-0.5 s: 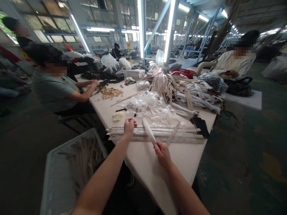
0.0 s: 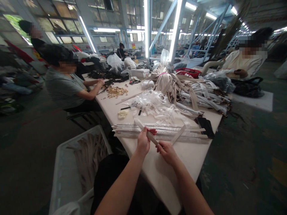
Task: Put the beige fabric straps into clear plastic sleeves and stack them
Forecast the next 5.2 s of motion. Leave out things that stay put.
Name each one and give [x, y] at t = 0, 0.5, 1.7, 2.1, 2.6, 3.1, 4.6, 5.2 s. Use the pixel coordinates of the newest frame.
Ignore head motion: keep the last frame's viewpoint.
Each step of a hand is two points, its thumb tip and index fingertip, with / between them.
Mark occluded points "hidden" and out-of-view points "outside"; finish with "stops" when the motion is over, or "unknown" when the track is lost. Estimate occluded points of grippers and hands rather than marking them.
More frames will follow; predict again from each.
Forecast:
beige strap in clear sleeve: [157, 144] [159, 136] [158, 127] [154, 128] [152, 126] [148, 125] hidden hidden
clear plastic sleeve: hidden hidden hidden hidden hidden hidden [156, 117] [152, 125]
left hand: [147, 128]/[150, 131] [154, 126]/[156, 129] [162, 129]/[166, 132] [159, 129]/[163, 132] [168, 135]/[176, 137] [171, 136]/[176, 139] [159, 135]/[162, 132] [151, 129]/[153, 127]
right hand: [157, 145]/[156, 150] [164, 140]/[163, 146] [166, 138]/[165, 143] [171, 142]/[171, 147] [172, 142]/[173, 150] [173, 138]/[171, 139] [157, 117]/[155, 115] [152, 130]/[152, 131]

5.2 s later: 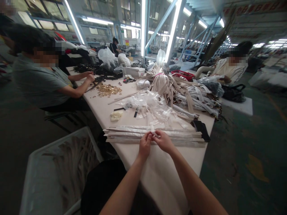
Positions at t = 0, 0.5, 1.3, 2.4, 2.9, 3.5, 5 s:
clear plastic sleeve: [152, 130] [156, 144] [157, 142] [157, 143] [158, 143] [160, 148] [164, 148]
left hand: [152, 135]/[153, 133] [158, 140]/[156, 136] [156, 138]/[154, 135] [157, 141]/[156, 134] [156, 138]/[156, 136] [160, 141]/[159, 132] [137, 126]/[134, 119]
right hand: [152, 136]/[153, 137] [153, 148]/[154, 152] [160, 144]/[158, 145] [160, 146]/[158, 145] [159, 146]/[158, 145] [163, 144]/[160, 145] [170, 153]/[170, 157]

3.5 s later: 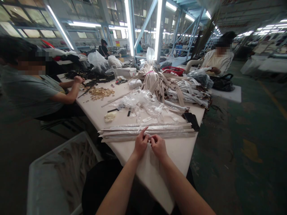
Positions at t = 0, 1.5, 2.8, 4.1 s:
clear plastic sleeve: [149, 142] [153, 141] [139, 136] [139, 136]
left hand: [149, 136]/[148, 127] [126, 124]/[124, 118] [103, 124]/[102, 125] [99, 132]/[97, 133]
right hand: [151, 138]/[150, 139] [157, 145]/[159, 148] [168, 144]/[168, 145] [177, 131]/[175, 134]

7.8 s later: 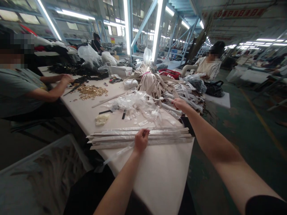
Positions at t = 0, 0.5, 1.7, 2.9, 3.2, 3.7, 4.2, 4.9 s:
clear plastic sleeve: [122, 152] [121, 152] [125, 149] [124, 149] [125, 148] [125, 147] stops
beige fabric strap: [165, 100] [158, 116] [161, 117] [160, 117] [158, 119] [157, 120] [157, 120] [162, 118]
right hand: [170, 101]/[171, 104] [156, 124]/[156, 123] [157, 126]/[158, 126] [156, 128]/[157, 127] [153, 130]/[153, 128] [151, 130]/[151, 132] [152, 131]/[152, 133] [163, 124]/[159, 126]

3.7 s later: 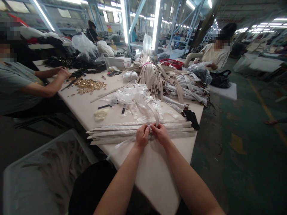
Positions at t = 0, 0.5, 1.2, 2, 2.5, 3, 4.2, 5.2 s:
clear plastic sleeve: [124, 143] [125, 143] [125, 142] [125, 142] [126, 141] [129, 146] [132, 142] [136, 142]
beige fabric strap: [157, 115] [157, 115] [163, 112] [162, 113] [159, 116] [160, 114] [155, 114] [158, 117]
left hand: [149, 128]/[150, 131] [151, 128]/[151, 130] [151, 128]/[151, 130] [152, 128]/[152, 128] [154, 129]/[155, 129] [156, 120]/[157, 121] [152, 119]/[153, 122] [156, 119]/[156, 122]
right hand: [151, 126]/[152, 127] [152, 126]/[153, 128] [164, 119]/[160, 121] [159, 121]/[156, 120] [158, 120]/[155, 119] [161, 115]/[157, 114] [156, 117]/[152, 116] [160, 114]/[157, 114]

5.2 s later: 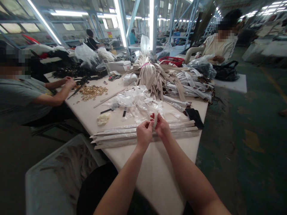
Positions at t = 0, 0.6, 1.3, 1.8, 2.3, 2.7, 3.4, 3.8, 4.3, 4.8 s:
clear plastic sleeve: [135, 146] [138, 144] [141, 138] [143, 135] [143, 136] [141, 137] [140, 129] [142, 128] [134, 129] [134, 129]
beige fabric strap: [156, 119] [157, 120] [152, 124] [152, 126] [151, 127] [146, 133] [144, 129] [144, 128] [137, 129] [137, 129]
clear plastic sleeve: hidden hidden hidden hidden hidden hidden hidden [173, 114] [156, 120] [151, 124]
left hand: [153, 121]/[154, 124] [154, 122]/[155, 124] [149, 120]/[148, 120] [152, 122]/[153, 125] [153, 122]/[154, 125] [154, 131]/[152, 129] [116, 131]/[119, 126] [133, 136]/[136, 127] [157, 122]/[159, 125] [154, 132]/[158, 133]
right hand: [158, 116]/[155, 116] [158, 117]/[154, 117] [157, 117]/[156, 117] [159, 116]/[156, 116] [161, 115]/[158, 115] [163, 117]/[162, 119] [183, 125]/[184, 126] [181, 117]/[183, 115] [160, 130]/[159, 132] [153, 136]/[153, 136]

